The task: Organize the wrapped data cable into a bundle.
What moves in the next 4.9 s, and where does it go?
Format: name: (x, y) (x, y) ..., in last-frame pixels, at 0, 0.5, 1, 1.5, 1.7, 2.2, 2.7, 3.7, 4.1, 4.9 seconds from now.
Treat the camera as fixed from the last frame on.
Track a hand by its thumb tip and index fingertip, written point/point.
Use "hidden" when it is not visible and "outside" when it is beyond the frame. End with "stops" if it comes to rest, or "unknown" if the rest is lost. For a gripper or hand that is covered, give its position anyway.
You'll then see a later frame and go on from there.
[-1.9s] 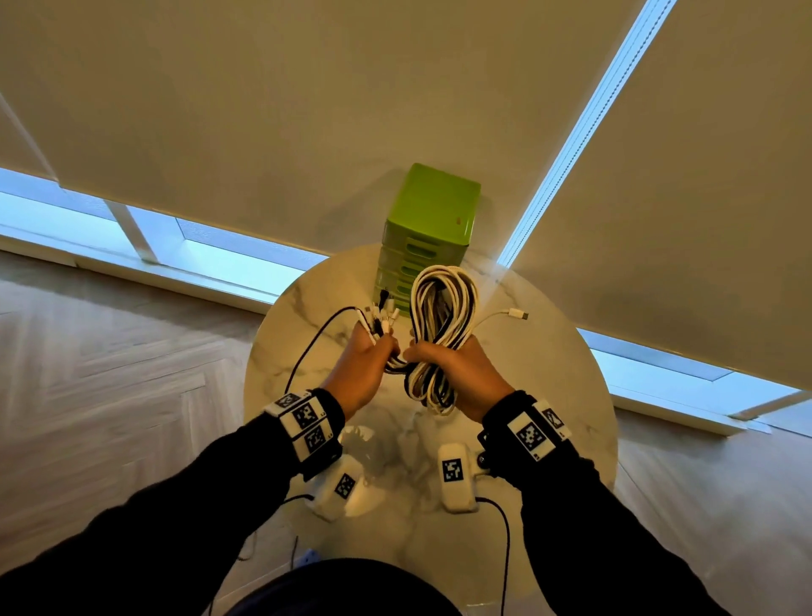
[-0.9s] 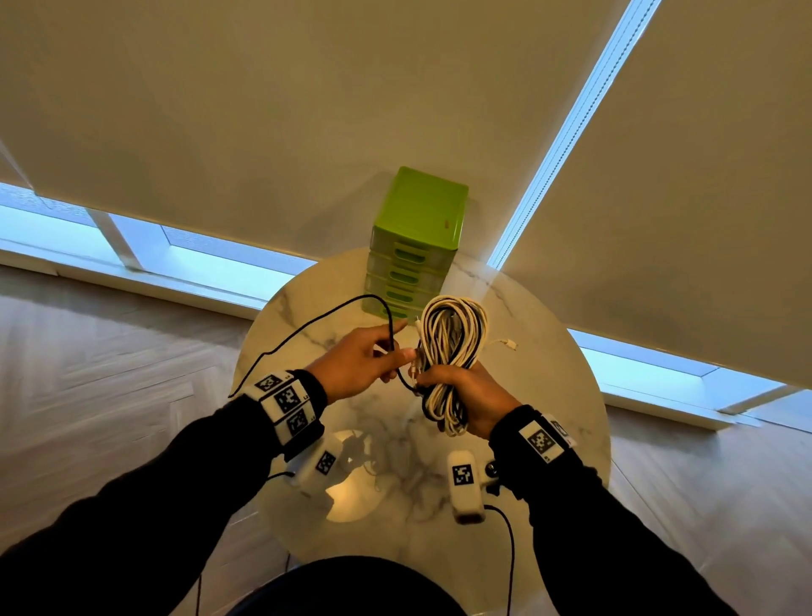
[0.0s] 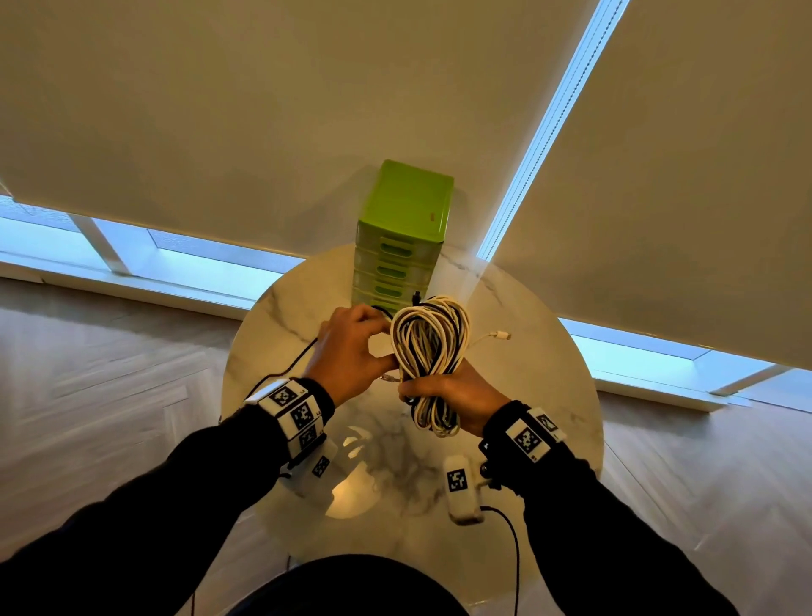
coiled black and white data cables: (430, 361) (430, 364) (429, 363) (432, 368) (431, 369) (486, 331) (470, 339) (411, 373) (418, 373) (468, 330)
left hand: (404, 358)/(393, 331) (402, 363)/(387, 333) (383, 310)/(410, 316) (389, 305)/(437, 318) (398, 300)/(439, 316) (409, 373)/(421, 408) (393, 401)/(355, 406) (383, 311)/(374, 312) (378, 299)/(387, 304) (397, 394)/(419, 412)
right hand: (399, 388)/(398, 365) (406, 397)/(401, 365) (392, 383)/(397, 347) (399, 388)/(397, 365) (395, 394)/(391, 368) (444, 346)/(444, 349) (435, 361)/(434, 351) (381, 402)/(383, 376) (390, 396)/(387, 383) (420, 338)/(417, 341)

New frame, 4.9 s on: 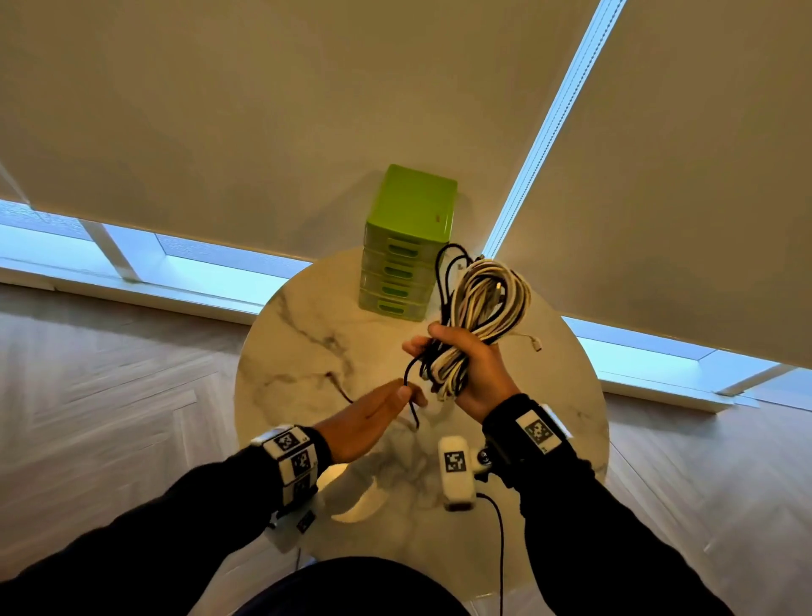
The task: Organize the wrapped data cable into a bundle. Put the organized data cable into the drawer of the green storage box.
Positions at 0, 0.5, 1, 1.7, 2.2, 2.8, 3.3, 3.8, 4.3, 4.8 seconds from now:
coiled black and white data cables: (475, 324) (461, 335) (437, 359) (420, 360) (423, 354) (423, 364) (443, 343) (450, 344) (436, 358) (412, 344)
translucent drawer with green handle: (392, 307) (392, 307) (392, 307) (392, 307) (392, 307) (392, 307) (392, 307) (394, 304) (383, 341) (385, 344)
left hand: (407, 386)/(428, 405) (396, 384)/(370, 388) (383, 330)/(380, 346) (436, 342)/(403, 336) (455, 343)/(394, 301) (442, 333)/(419, 318) (389, 314)/(397, 316) (390, 300)/(399, 301) (377, 369)/(386, 374) (360, 362)/(360, 364)
right hand: (429, 332)/(426, 334) (429, 357)/(428, 351) (416, 384)/(419, 374) (405, 384)/(418, 380) (415, 383)/(422, 370) (398, 393)/(399, 355) (424, 357)/(428, 344) (434, 361)/(436, 339) (421, 375)/(423, 360) (395, 363)/(402, 351)

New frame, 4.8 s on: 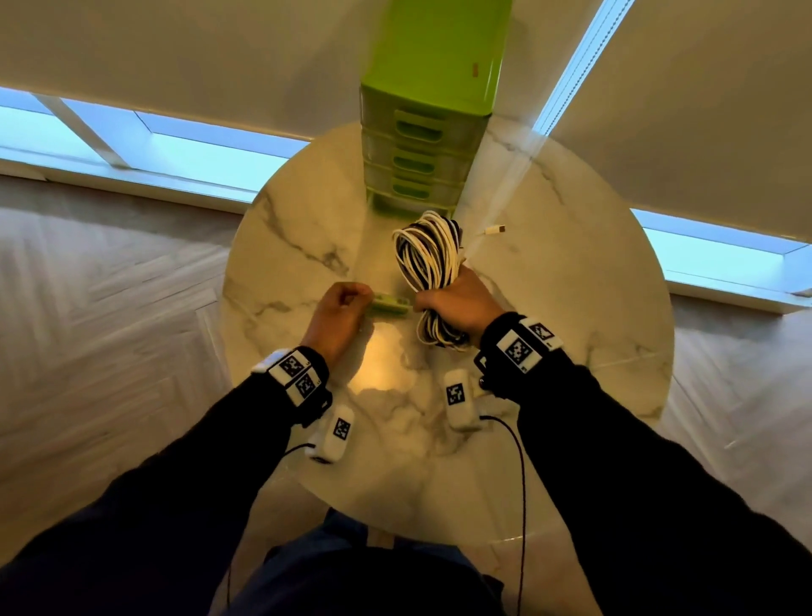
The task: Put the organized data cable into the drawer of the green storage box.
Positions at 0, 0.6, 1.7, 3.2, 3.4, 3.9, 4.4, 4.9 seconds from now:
coiled black and white data cables: (433, 273) (395, 242) (400, 254) (396, 240) (395, 236) (395, 235) (391, 234) (394, 218)
translucent drawer with green handle: (398, 264) (398, 267) (395, 269) (395, 269) (395, 269) (395, 269) (391, 262) (398, 239)
left hand: (366, 292)/(366, 294) (362, 285)/(355, 271) (420, 237)/(413, 225) (393, 276)/(403, 210) (390, 268)/(402, 207) (396, 228)/(359, 153) (394, 193)/(374, 158) (392, 181)/(376, 156)
right hand: (409, 300)/(419, 279) (372, 247)/(411, 239) (372, 261)/(416, 250) (376, 301)/(407, 234) (386, 301)/(404, 231) (390, 293)/(407, 230) (386, 303)/(398, 222) (390, 266)/(407, 195)

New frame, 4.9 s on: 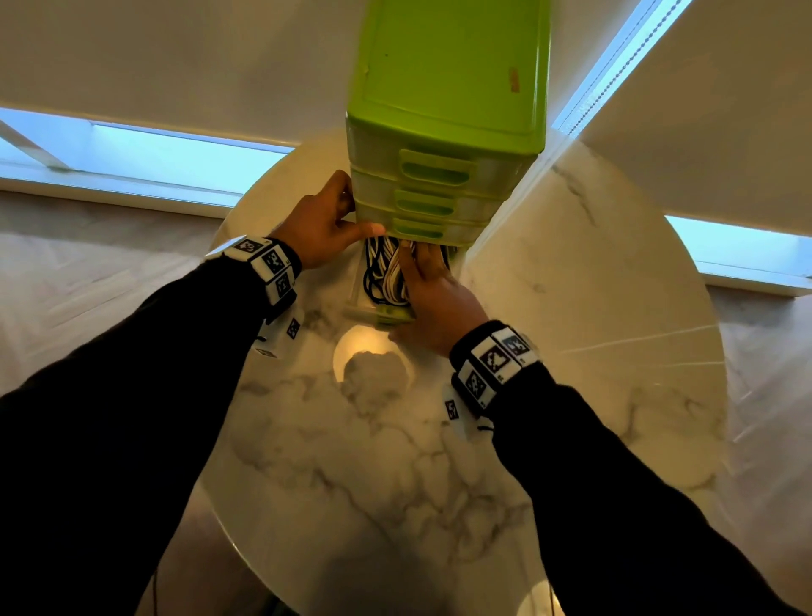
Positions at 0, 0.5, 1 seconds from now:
coiled black and white data cables: (390, 269) (403, 248) hidden
translucent drawer with green handle: (395, 283) (402, 262) (415, 246)
left hand: (386, 224)/(362, 185) (381, 224)/(362, 181) (379, 240)/(362, 199)
right hand: (388, 331)/(405, 238) (431, 276)/(443, 253) (443, 244)/(490, 222)

